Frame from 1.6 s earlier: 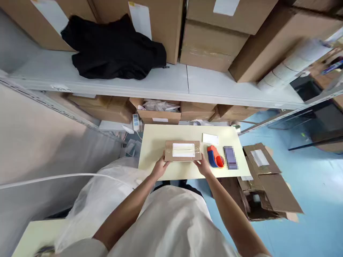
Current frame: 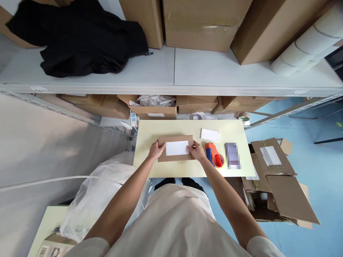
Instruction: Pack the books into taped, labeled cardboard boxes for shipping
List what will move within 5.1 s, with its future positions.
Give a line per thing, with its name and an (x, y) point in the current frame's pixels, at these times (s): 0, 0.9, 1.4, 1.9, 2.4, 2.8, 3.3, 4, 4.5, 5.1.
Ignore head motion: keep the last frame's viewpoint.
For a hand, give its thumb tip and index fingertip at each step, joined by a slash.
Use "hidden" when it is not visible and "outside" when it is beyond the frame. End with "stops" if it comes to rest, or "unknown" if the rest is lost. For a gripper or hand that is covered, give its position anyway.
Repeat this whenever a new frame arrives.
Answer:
blue and orange tape dispenser: (214, 155) (211, 155) (207, 158) (194, 171) (192, 172) (197, 141) (194, 142) (197, 164) (199, 151) (195, 142)
left hand: (165, 145)/(161, 141) (215, 140)/(209, 142) (203, 141)/(200, 141) (189, 147)/(188, 146) (181, 158)/(186, 151) (186, 139)/(187, 129) (189, 142)/(189, 130) (180, 137)/(174, 125) (185, 146)/(183, 131) (178, 144)/(171, 129)
right hand: (188, 146)/(191, 140) (220, 159)/(218, 160) (218, 155)/(213, 162) (202, 163)/(198, 169) (201, 164)/(195, 164) (204, 134)/(199, 137) (198, 147)/(197, 135) (199, 170)/(201, 157) (204, 159)/(200, 147) (198, 149)/(196, 139)

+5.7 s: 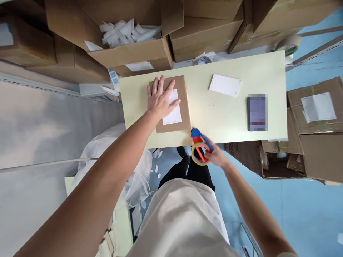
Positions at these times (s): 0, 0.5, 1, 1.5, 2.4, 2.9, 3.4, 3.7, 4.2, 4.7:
small cardboard box: (170, 105) (174, 105) (170, 104) (171, 107) (171, 109) (172, 107) (181, 116) (182, 109) (178, 110) (178, 110)
blue and orange tape dispenser: (201, 146) (209, 104) (206, 139) (224, 141) hidden hidden hidden hidden hidden hidden
left hand: (179, 104)/(174, 80) (178, 110)/(167, 89) (185, 109)/(179, 86) (173, 118)/(153, 95) (158, 126)/(151, 114) (157, 127)/(153, 120) (155, 116)/(155, 114) (156, 109)/(156, 109) (201, 79)/(199, 70) (215, 76)/(211, 73)
right hand: (205, 149)/(202, 130) (213, 110)/(208, 99) (214, 143)/(204, 127) (232, 153)/(231, 125) unknown

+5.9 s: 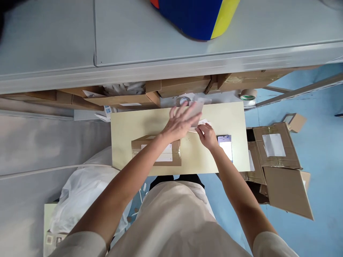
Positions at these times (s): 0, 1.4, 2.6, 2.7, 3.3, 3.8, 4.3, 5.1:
white adhesive label: (197, 120) (192, 123) (141, 192) (134, 206) (129, 208) (121, 213) (134, 211) (132, 216)
left hand: (189, 124)/(194, 113) (191, 121)/(189, 125) (116, 216)/(129, 197) (98, 239)/(121, 211) (105, 243)/(123, 220) (119, 240)/(129, 233) (129, 232)/(134, 235) (131, 242)/(139, 243)
right hand: (197, 129)/(195, 132) (195, 134)/(194, 135) (130, 212)/(115, 211) (126, 218)/(109, 219) (124, 232)/(117, 224) (124, 244)/(120, 235) (140, 233)/(135, 218) (144, 245)/(130, 234)

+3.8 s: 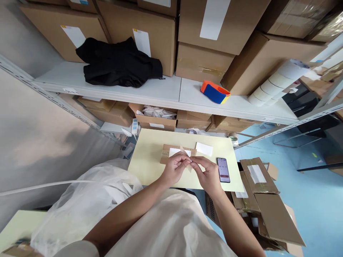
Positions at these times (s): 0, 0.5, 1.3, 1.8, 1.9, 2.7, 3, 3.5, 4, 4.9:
white adhesive label: (186, 156) (191, 157) (191, 158) (194, 162) (192, 162) (194, 158) (196, 156) (190, 158) (189, 157) (193, 154)
left hand: (190, 161)/(190, 165) (193, 159)/(194, 164) (194, 165)/(196, 168) (196, 169)/(198, 172) (195, 169)/(197, 174) (197, 168)/(198, 170) (197, 167)/(198, 169) (193, 165)/(194, 168) (192, 165)/(195, 167) (169, 153)/(167, 158)
right hand: (192, 164)/(188, 161) (198, 161)/(192, 159) (200, 167)/(194, 161) (201, 171)/(194, 166) (200, 172)/(193, 167) (200, 170)/(195, 165) (200, 170)/(194, 163) (197, 168)/(191, 161) (195, 167)/(191, 163) (203, 157)/(203, 160)

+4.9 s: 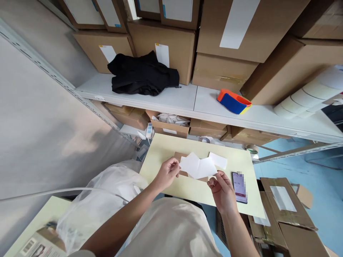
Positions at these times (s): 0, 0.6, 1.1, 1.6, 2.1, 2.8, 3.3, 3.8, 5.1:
white adhesive label: (206, 168) (231, 173) (219, 174) (212, 169) (208, 185) (192, 165) (192, 166) (191, 164) (191, 167)
white label backing paper: (189, 164) (171, 130) hidden hidden hidden hidden hidden hidden hidden
left hand: (181, 164)/(178, 169) (168, 126)/(169, 128) (180, 131)/(180, 129) (201, 173)/(200, 173) (194, 181)/(193, 183) (181, 163)/(178, 157) (180, 164)/(177, 157) (190, 175)/(194, 164) (180, 165)/(176, 160)
right hand: (217, 173)/(217, 176) (240, 187)/(242, 190) (222, 181)/(221, 181) (218, 188)/(217, 181) (223, 184)/(221, 186) (203, 166)/(205, 164) (203, 168)/(205, 164) (191, 173)/(192, 161) (207, 174)/(205, 172)

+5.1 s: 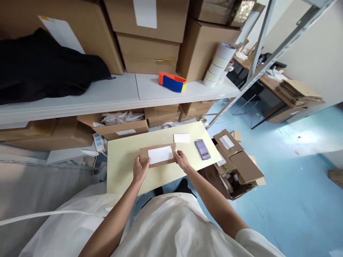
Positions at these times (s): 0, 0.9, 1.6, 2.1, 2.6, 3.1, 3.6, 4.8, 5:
small cardboard box: (159, 155) (270, 155) hidden hidden hidden hidden hidden hidden hidden
white adhesive label: (160, 154) (271, 150) hidden hidden hidden hidden hidden hidden hidden
left hand: (149, 159)/(143, 156) (261, 143)/(254, 138) (169, 175)/(168, 174) (112, 241)/(111, 238) outside outside unknown
right hand: (175, 152)/(174, 152) (274, 168)/(280, 167) (196, 169)/(192, 165) (139, 206)/(134, 202) (111, 241)/(106, 241) outside unknown

